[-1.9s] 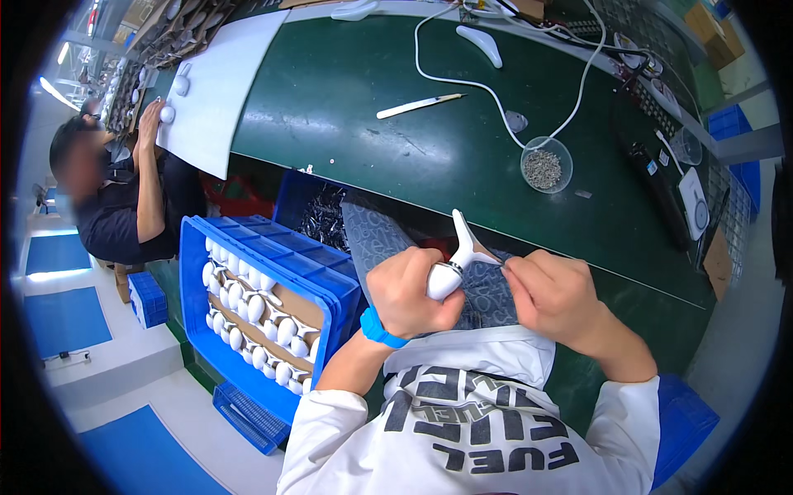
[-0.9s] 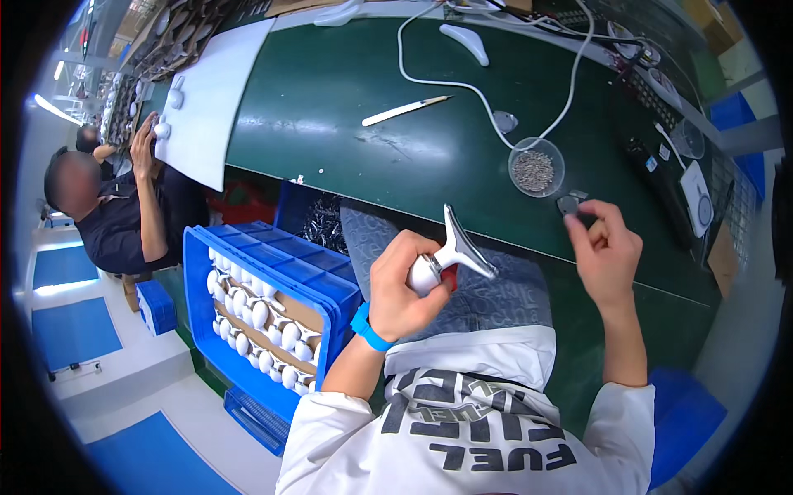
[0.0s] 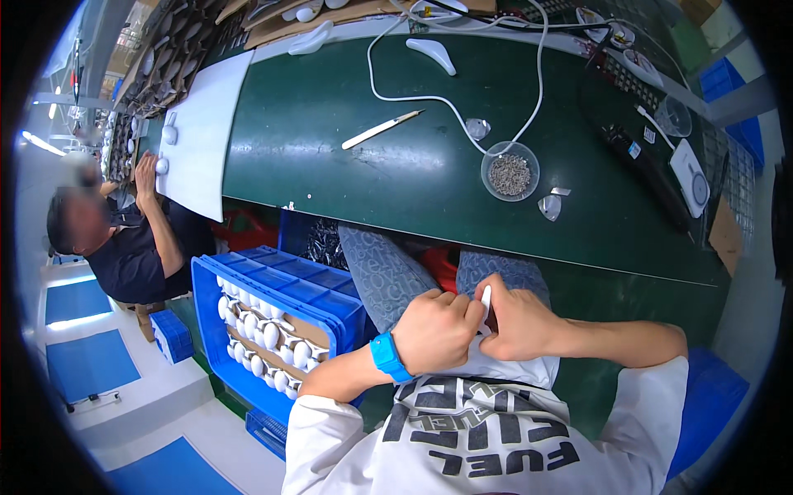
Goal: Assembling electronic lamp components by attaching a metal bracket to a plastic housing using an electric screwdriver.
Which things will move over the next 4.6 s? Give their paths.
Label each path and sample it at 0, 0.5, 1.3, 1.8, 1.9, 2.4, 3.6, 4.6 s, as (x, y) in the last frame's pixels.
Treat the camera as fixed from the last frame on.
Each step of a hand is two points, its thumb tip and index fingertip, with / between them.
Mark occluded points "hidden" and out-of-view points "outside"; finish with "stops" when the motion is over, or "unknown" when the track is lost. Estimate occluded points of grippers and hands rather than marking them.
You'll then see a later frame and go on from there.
white Y-shaped lamp device: (483, 309) (475, 325) (461, 254) (482, 265) (481, 267) (488, 266) (484, 231) (499, 228)
black electric screwdriver: (649, 179) (649, 179) (674, 153) (702, 225) (697, 220) (688, 212) (693, 157) (710, 237)
left hand: (463, 328)/(470, 315) (452, 325)/(468, 309) (489, 267)/(475, 217) (507, 283)/(506, 247) (508, 284)/(507, 248) (513, 278)/(512, 256) (510, 240)/(506, 220) (516, 197)/(523, 182)
right hand: (489, 337)/(485, 296) (488, 341)/(482, 307) (662, 187)/(686, 144) unknown

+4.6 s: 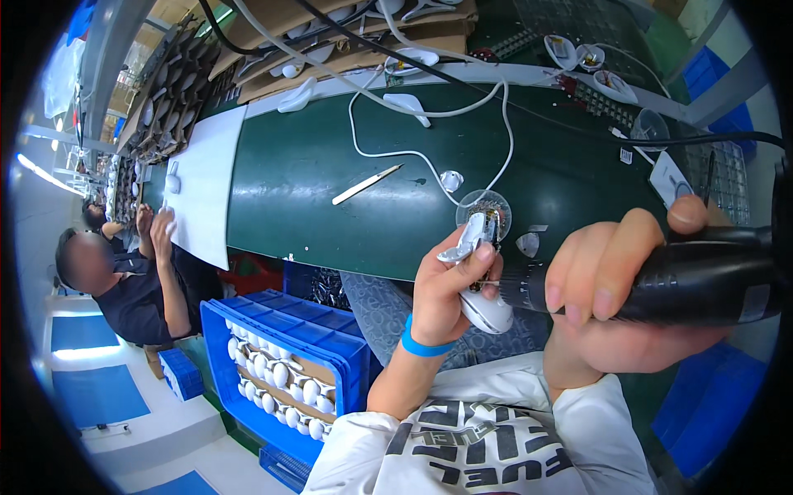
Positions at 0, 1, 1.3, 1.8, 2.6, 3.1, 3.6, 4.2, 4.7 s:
white Y-shaped lamp device: (478, 270) (474, 272) (455, 270) (475, 263) (245, 202) (205, 186) (205, 203) stops
white Y-shaped lamp device: hidden hidden hidden hidden hidden hidden hidden (298, 342) (287, 366)
black electric screwdriver: (657, 280) (649, 285) (657, 222) (691, 217) (612, 186) (622, 201) stops
left hand: (486, 244)/(496, 227) (485, 252)/(489, 236) (468, 263)/(475, 240) (497, 263)/(501, 225) (250, 206)/(247, 204) (207, 189)/(189, 186) (261, 349)/(243, 344) (288, 345)/(302, 349) (283, 376)/(294, 362)
right hand: (731, 317)/(680, 195) (733, 325)/(673, 234) (740, 263)/(676, 130) (761, 257)/(709, 125) (618, 195)/(626, 162) (603, 209)/(613, 181) (585, 226)/(585, 221) (612, 215)/(612, 198) (489, 299)/(482, 293)

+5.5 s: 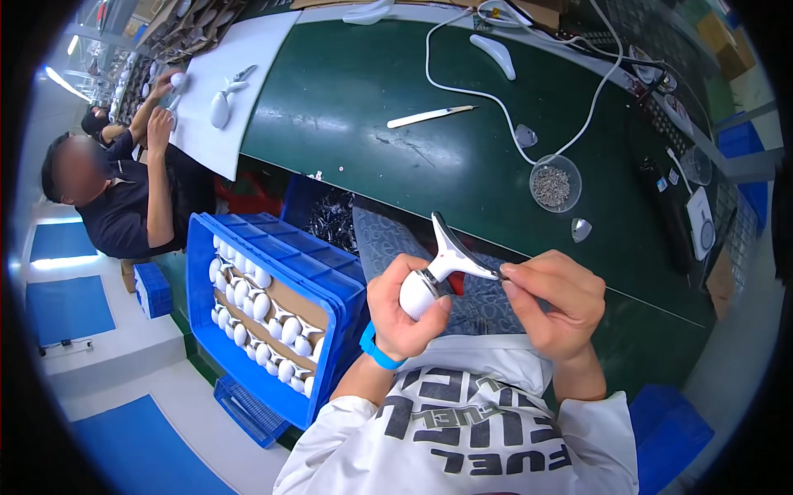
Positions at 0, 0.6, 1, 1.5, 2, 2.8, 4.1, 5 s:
white Y-shaped lamp device: (434, 276) (436, 273) (440, 256) (450, 263) (456, 285) (459, 290) (466, 278) (491, 262)
black electric screwdriver: (669, 217) (669, 217) (669, 217) (669, 217) (669, 217) (669, 217) (669, 217) (723, 228)
triangular metal pry pick: (580, 229) (580, 229) (580, 229) (557, 277) (525, 292) (509, 293) (578, 222) (578, 222)
small flat metal blade: (502, 275) (497, 263) (601, 222) (600, 212) stops
left hand: (443, 299)/(432, 279) (448, 296)/(431, 282) (454, 281)/(443, 265) (460, 286)/(453, 273) (458, 299)/(445, 282) (452, 300)/(444, 288) (488, 296)/(480, 274) (516, 276)/(510, 227)
right hand: (511, 284)/(510, 268) (514, 279)/(503, 263) (601, 231)/(606, 221) (557, 290)/(562, 280) (528, 303)/(532, 300) (524, 303)/(526, 300) (529, 282)/(536, 267) (721, 252)/(720, 192)

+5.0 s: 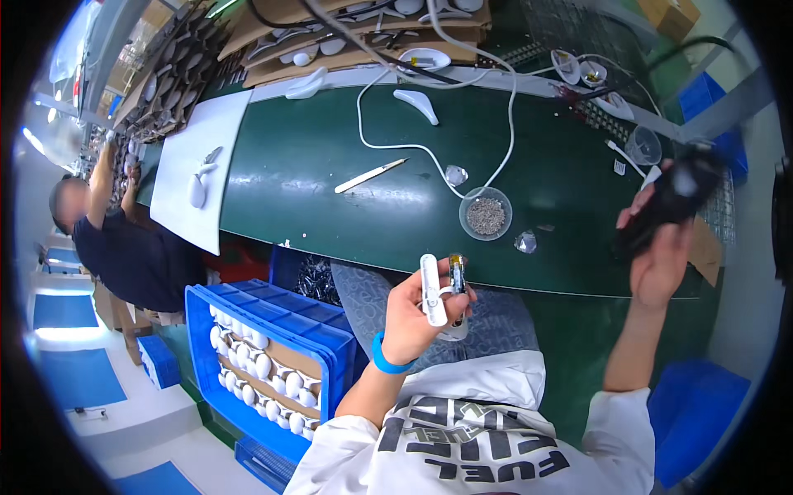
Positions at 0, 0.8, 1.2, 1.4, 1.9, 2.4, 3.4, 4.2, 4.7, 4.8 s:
white Y-shaped lamp device: (444, 295) (462, 298) (465, 299) (467, 300) (466, 298) (473, 273) (469, 245) (473, 255) (481, 246) (474, 234)
black electric screwdriver: (667, 204) (626, 244) (635, 244) (632, 243) (631, 235) (702, 179) (716, 199) (709, 222) (723, 221) (751, 198)
left hand: (468, 303)/(458, 259) (484, 309)/(478, 267) (487, 308)/(480, 267) (487, 311)/(479, 269) (488, 309)/(481, 269) (491, 283)/(486, 269) (483, 252)/(467, 212) (470, 228)/(486, 207) (484, 221)/(489, 200) (483, 205)/(486, 191)
right hand: (674, 228)/(662, 168) (702, 283)/(628, 178) (700, 277)/(640, 178) (698, 274)/(636, 175) (699, 273)/(631, 192) (728, 260)/(658, 176) (718, 279)/(664, 177) (711, 296)/(679, 210) (714, 289)/(677, 225) (712, 271)/(671, 203)

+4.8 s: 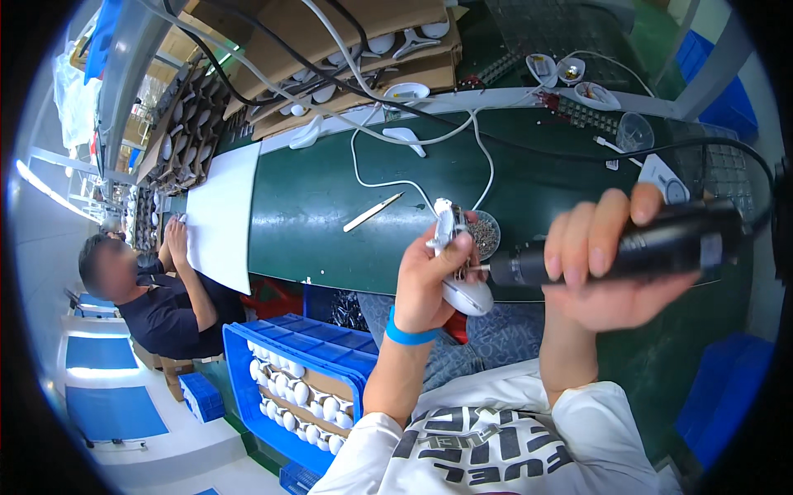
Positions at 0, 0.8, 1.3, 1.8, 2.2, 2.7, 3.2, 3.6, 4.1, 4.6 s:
white Y-shaped lamp device: (456, 262) (431, 243) (447, 272) (320, 271) (240, 226) (227, 238) stops
white Y-shaped lamp device: (295, 370) (295, 370) (295, 370) (295, 370) (295, 370) (295, 370) (295, 370) (303, 364) (292, 381) (370, 352)
black electric screwdriver: (626, 247) (673, 219) (689, 285) (579, 221) (543, 266) stops
left hand: (466, 233)/(473, 216) (441, 219)/(447, 204) (464, 263)/(475, 237) (327, 270)/(318, 254) (245, 219)/(238, 221) (265, 309)/(246, 296) (314, 400)/(319, 400) (320, 361)/(299, 360) (320, 377)/(318, 374) (410, 360)/(399, 350)
right hand: (705, 270)/(641, 208) (682, 221)/(628, 148) (706, 253)/(631, 159) (626, 202)/(629, 180) (619, 203)/(631, 176) (554, 236)/(554, 231) (596, 216)/(598, 213) (590, 210)/(594, 204) (438, 327)/(431, 322) (441, 345)/(425, 338)

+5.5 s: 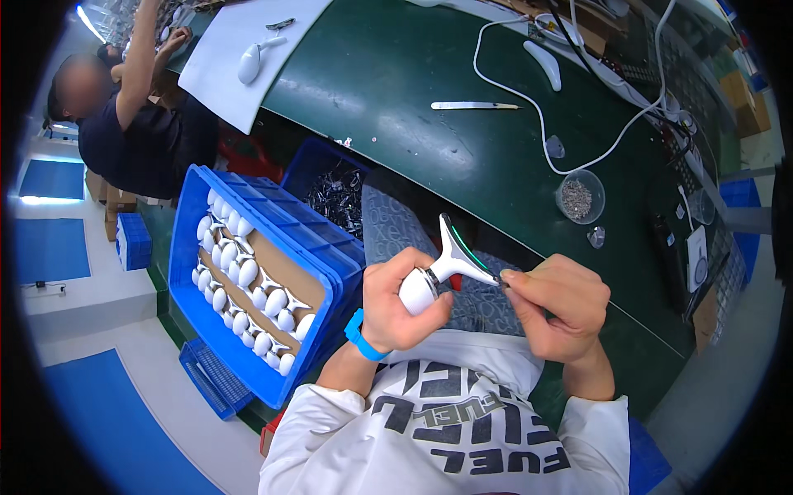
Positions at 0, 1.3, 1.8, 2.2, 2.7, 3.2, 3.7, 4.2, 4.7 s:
white Y-shaped lamp device: (434, 275) (436, 281) (427, 279) (433, 268) (439, 256) (452, 273) (433, 284) (436, 282) (445, 291)
triangular metal pry pick: (596, 236) (596, 236) (596, 236) (596, 236) (589, 235) (542, 281) (490, 288) (486, 287) (491, 294)
small flat metal blade: (501, 281) (491, 274) (483, 270) hidden hidden hidden hidden hidden hidden
left hand: (448, 297)/(435, 284) (443, 299)/(433, 285) (437, 300)/(425, 284) (445, 292)/(431, 275) (455, 278)/(442, 257) (461, 290)/(446, 272) (434, 296)/(426, 284) (429, 296)/(427, 284) (436, 309)/(435, 293)
right hand: (517, 290)/(511, 276) (512, 291)/(501, 276) (506, 292)/(491, 268) (523, 278)/(513, 263) (580, 272)/(599, 238) (551, 281)/(555, 271) (499, 297)/(502, 291) stops

